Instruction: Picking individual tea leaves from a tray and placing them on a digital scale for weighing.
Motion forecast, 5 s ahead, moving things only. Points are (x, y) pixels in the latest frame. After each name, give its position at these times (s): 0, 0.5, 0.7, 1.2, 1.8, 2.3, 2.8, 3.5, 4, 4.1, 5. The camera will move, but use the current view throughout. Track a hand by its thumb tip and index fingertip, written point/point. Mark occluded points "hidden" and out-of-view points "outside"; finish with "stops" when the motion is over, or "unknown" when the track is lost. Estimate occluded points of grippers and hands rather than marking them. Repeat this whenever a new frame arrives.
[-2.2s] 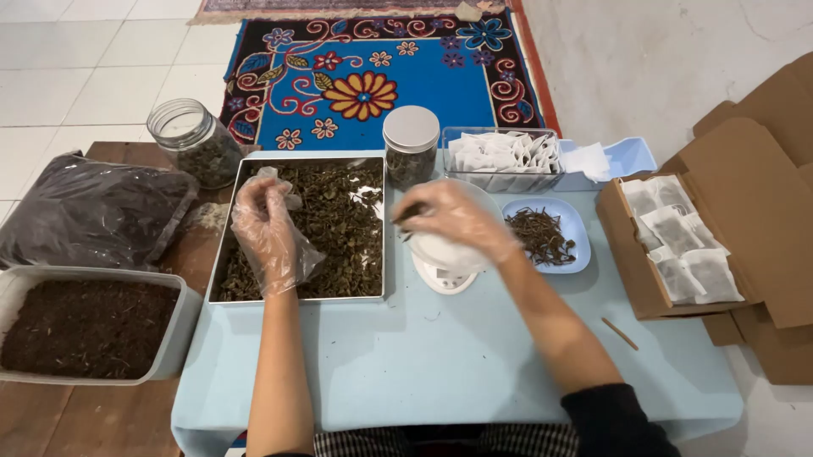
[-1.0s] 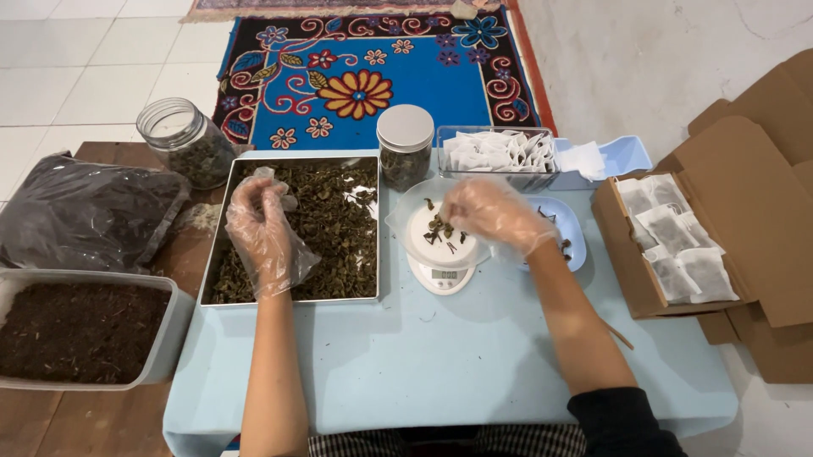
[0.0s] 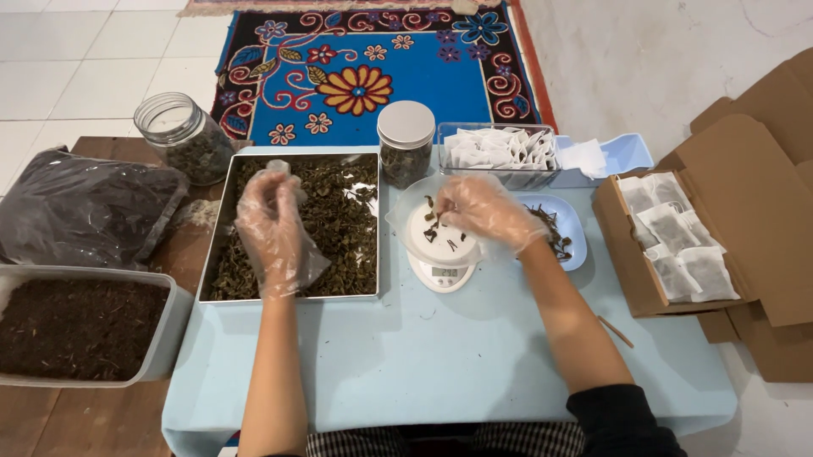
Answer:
small bunch of dried tea leaves: (437, 220) (438, 219) (440, 221) (453, 214) (446, 214) stops
left hand: (290, 182)/(292, 177) (424, 232)/(419, 218) (442, 242)/(431, 225) (436, 220)/(433, 213) (433, 223)/(433, 216) (434, 225)/(435, 218) (389, 198)/(395, 191) (392, 203)/(397, 194) stops
right hand: (441, 217)/(439, 217) (443, 224)/(445, 216) (436, 226)/(441, 223) (438, 209)/(445, 204) (460, 200)/(465, 202) (538, 196)/(541, 193) (551, 200)/(555, 201) (459, 245)/(461, 245) (454, 249)/(457, 244) (450, 243)/(451, 238) (446, 233)/(448, 236)

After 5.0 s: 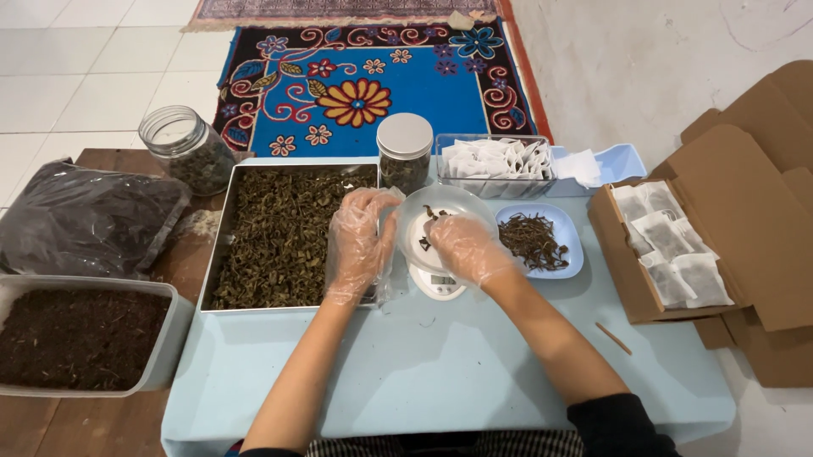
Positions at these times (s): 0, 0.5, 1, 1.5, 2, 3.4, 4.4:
small bunch of dried tea leaves: (432, 218) (432, 218) (432, 218) (432, 218) (428, 228) (438, 236) (428, 225)
right hand: (445, 242)/(447, 246) (437, 240)/(437, 240) (498, 227)/(465, 208) (460, 218)/(459, 205) (427, 246)/(429, 218) (459, 248)/(449, 239) (440, 246)/(440, 242)

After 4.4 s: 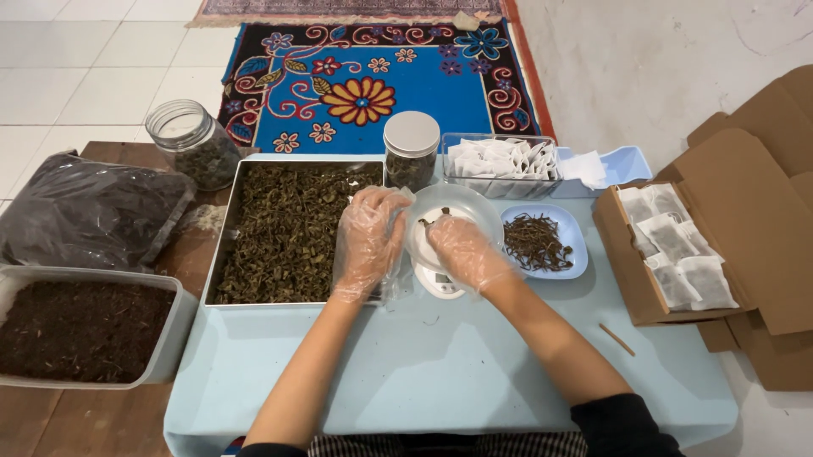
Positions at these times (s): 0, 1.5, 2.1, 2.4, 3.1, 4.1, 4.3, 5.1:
left hand: (403, 214)/(409, 203) (401, 214)/(408, 203) (401, 214)/(407, 202) (400, 208)/(404, 197) (389, 199)/(392, 192) (403, 235)/(399, 200) (405, 232)/(400, 199) (414, 227)/(404, 204)
right hand: (445, 244)/(444, 240) (464, 238)/(461, 233) (465, 244)/(461, 236) (459, 234)/(460, 228) (455, 225)/(461, 212) (432, 215)/(432, 212) (430, 225)/(426, 217) (463, 204)/(463, 196)

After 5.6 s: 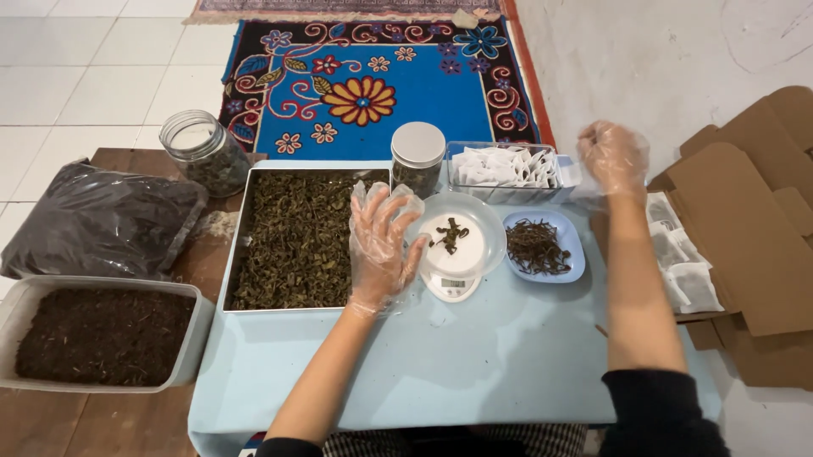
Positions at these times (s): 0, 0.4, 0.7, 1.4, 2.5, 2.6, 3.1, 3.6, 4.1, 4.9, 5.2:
empty white tea bag: hidden hidden hidden (578, 173) (455, 223) (446, 227) (440, 231) (448, 244) (445, 236) (450, 233) (452, 231)
left hand: (428, 238)/(416, 217) (424, 235)/(417, 215) (425, 235)/(417, 217) (427, 234)/(420, 217) (451, 236)/(434, 214) (454, 239)/(437, 218) (428, 234)/(426, 233) (440, 235)/(424, 223) (449, 258)/(445, 251) (444, 246)/(442, 240) (444, 248)/(441, 244)
right hand: (580, 147)/(578, 142) (614, 159)/(608, 146) (617, 161)/(611, 152) (596, 196)/(588, 169) (468, 222)/(477, 210) (458, 231)/(466, 222) (452, 249)/(462, 220) (461, 242)/(463, 241) (469, 240)/(472, 240) (454, 247)/(452, 244) (450, 248)/(450, 244)

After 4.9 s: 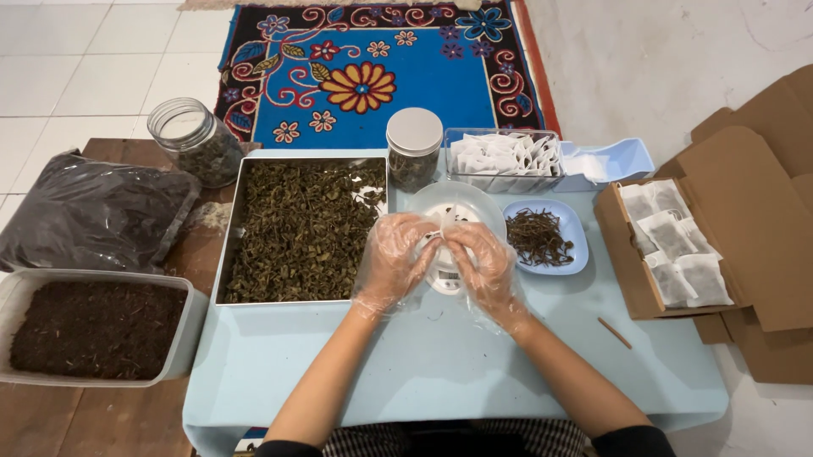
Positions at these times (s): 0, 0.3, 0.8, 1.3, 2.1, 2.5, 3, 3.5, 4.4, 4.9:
empty white tea bag: (443, 225) (445, 223) (441, 214) (440, 216) (435, 217) (433, 223) (448, 214) (435, 219) (443, 225) (438, 245)
left hand: (438, 238)/(435, 232) (437, 239)/(434, 236) (436, 241)/(433, 238) (441, 243)/(439, 240) (439, 241)/(435, 239) (432, 236)/(431, 238) (425, 237)/(416, 241) (448, 249)/(441, 243) (433, 240)/(425, 246) (433, 239)/(423, 249)
right hand: (447, 239)/(444, 236) (442, 240)/(443, 236) (440, 243)/(442, 235) (447, 242)/(447, 236) (440, 245)/(443, 233) (444, 241)/(445, 241) (462, 231)/(466, 229) (446, 243)/(449, 241) (448, 248)/(440, 252) (450, 246)/(439, 247)

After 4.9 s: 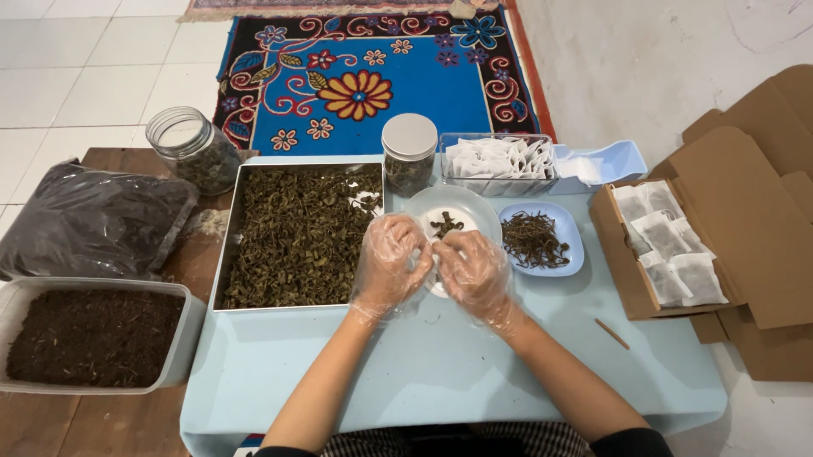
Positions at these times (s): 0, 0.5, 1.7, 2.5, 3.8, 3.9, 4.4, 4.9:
left hand: (428, 241)/(418, 251) (429, 246)/(417, 256) (437, 260)/(447, 227) (428, 245)/(438, 234) (437, 250)/(443, 222) (439, 250)/(443, 221) (440, 247)/(438, 222) (437, 239)/(428, 218)
right hand: (445, 248)/(434, 249) (426, 246)/(434, 255) (441, 247)/(443, 249) (447, 240)/(453, 244) (441, 246)/(440, 238) (443, 244)/(441, 238) (445, 243)/(441, 237) (471, 225)/(463, 220)

